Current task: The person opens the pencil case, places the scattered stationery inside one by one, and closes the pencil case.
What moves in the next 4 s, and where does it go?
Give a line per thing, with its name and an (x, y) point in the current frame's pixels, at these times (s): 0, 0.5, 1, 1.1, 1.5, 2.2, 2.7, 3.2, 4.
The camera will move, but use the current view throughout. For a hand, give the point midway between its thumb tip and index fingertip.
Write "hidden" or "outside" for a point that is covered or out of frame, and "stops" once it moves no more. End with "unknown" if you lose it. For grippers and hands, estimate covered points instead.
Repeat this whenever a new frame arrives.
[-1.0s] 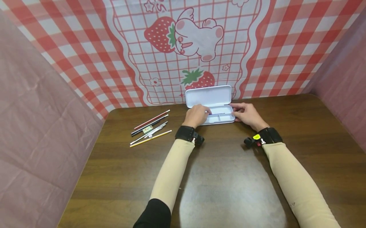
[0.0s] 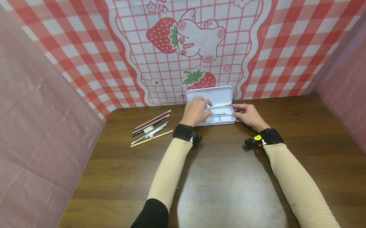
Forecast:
left hand: (213, 109) (209, 110) (200, 111) (198, 111) (192, 112) (183, 113) (178, 114) (173, 113) (160, 112)

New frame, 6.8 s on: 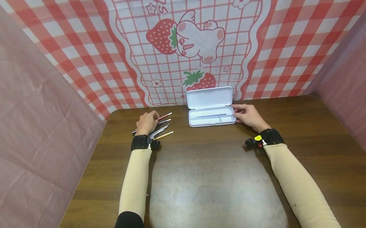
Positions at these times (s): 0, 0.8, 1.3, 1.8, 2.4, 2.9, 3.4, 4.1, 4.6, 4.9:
red pencil: (154, 120) (155, 119) (155, 115) (154, 111) (156, 112) (159, 112) (161, 112) (167, 112) (172, 112) (175, 112)
left hand: (162, 119) (162, 118) (162, 114) (161, 109) (163, 111) (166, 111) (169, 110) (176, 110) (181, 110) (184, 110)

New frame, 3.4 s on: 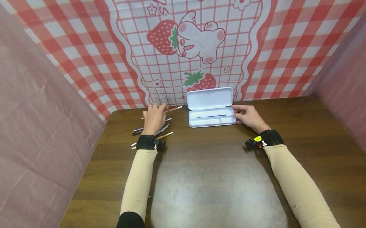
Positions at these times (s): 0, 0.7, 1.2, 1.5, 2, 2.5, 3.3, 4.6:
red pencil: (161, 113) (167, 112) (172, 112) (175, 112) (182, 112) (191, 112) (201, 110) (211, 111)
left hand: (170, 111) (176, 110) (181, 111) (184, 111) (191, 111) (199, 111) (210, 108) (218, 110)

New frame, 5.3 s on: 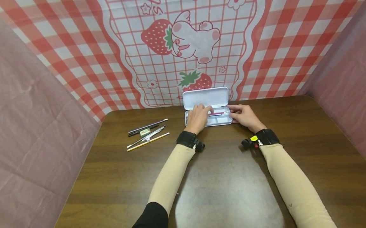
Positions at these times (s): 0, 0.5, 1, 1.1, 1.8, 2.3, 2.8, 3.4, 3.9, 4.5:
left hand: (213, 113) (213, 114) (213, 114) (213, 114) (213, 115) (216, 112) (215, 111) (208, 113) (201, 114) (194, 115)

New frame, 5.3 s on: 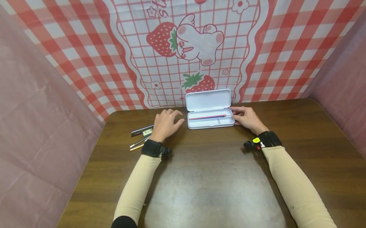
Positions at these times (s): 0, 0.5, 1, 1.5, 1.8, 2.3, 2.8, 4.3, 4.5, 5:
left hand: (186, 118) (181, 116) (171, 116) (159, 118) (156, 120) (156, 123) (158, 123) (159, 124) (159, 123) (158, 120)

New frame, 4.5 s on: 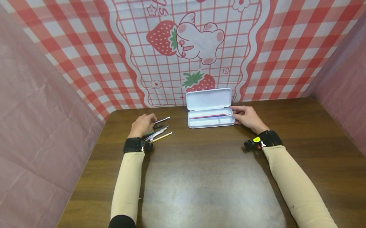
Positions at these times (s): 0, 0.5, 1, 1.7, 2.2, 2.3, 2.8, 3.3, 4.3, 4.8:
dark blue pencil: (152, 124) (151, 121) (150, 116) (150, 113) (151, 113) (151, 112) (154, 110) (160, 112) (173, 112) (180, 111)
left hand: (159, 122) (158, 119) (157, 114) (156, 111) (158, 111) (158, 110) (161, 109) (168, 110) (183, 110) (189, 110)

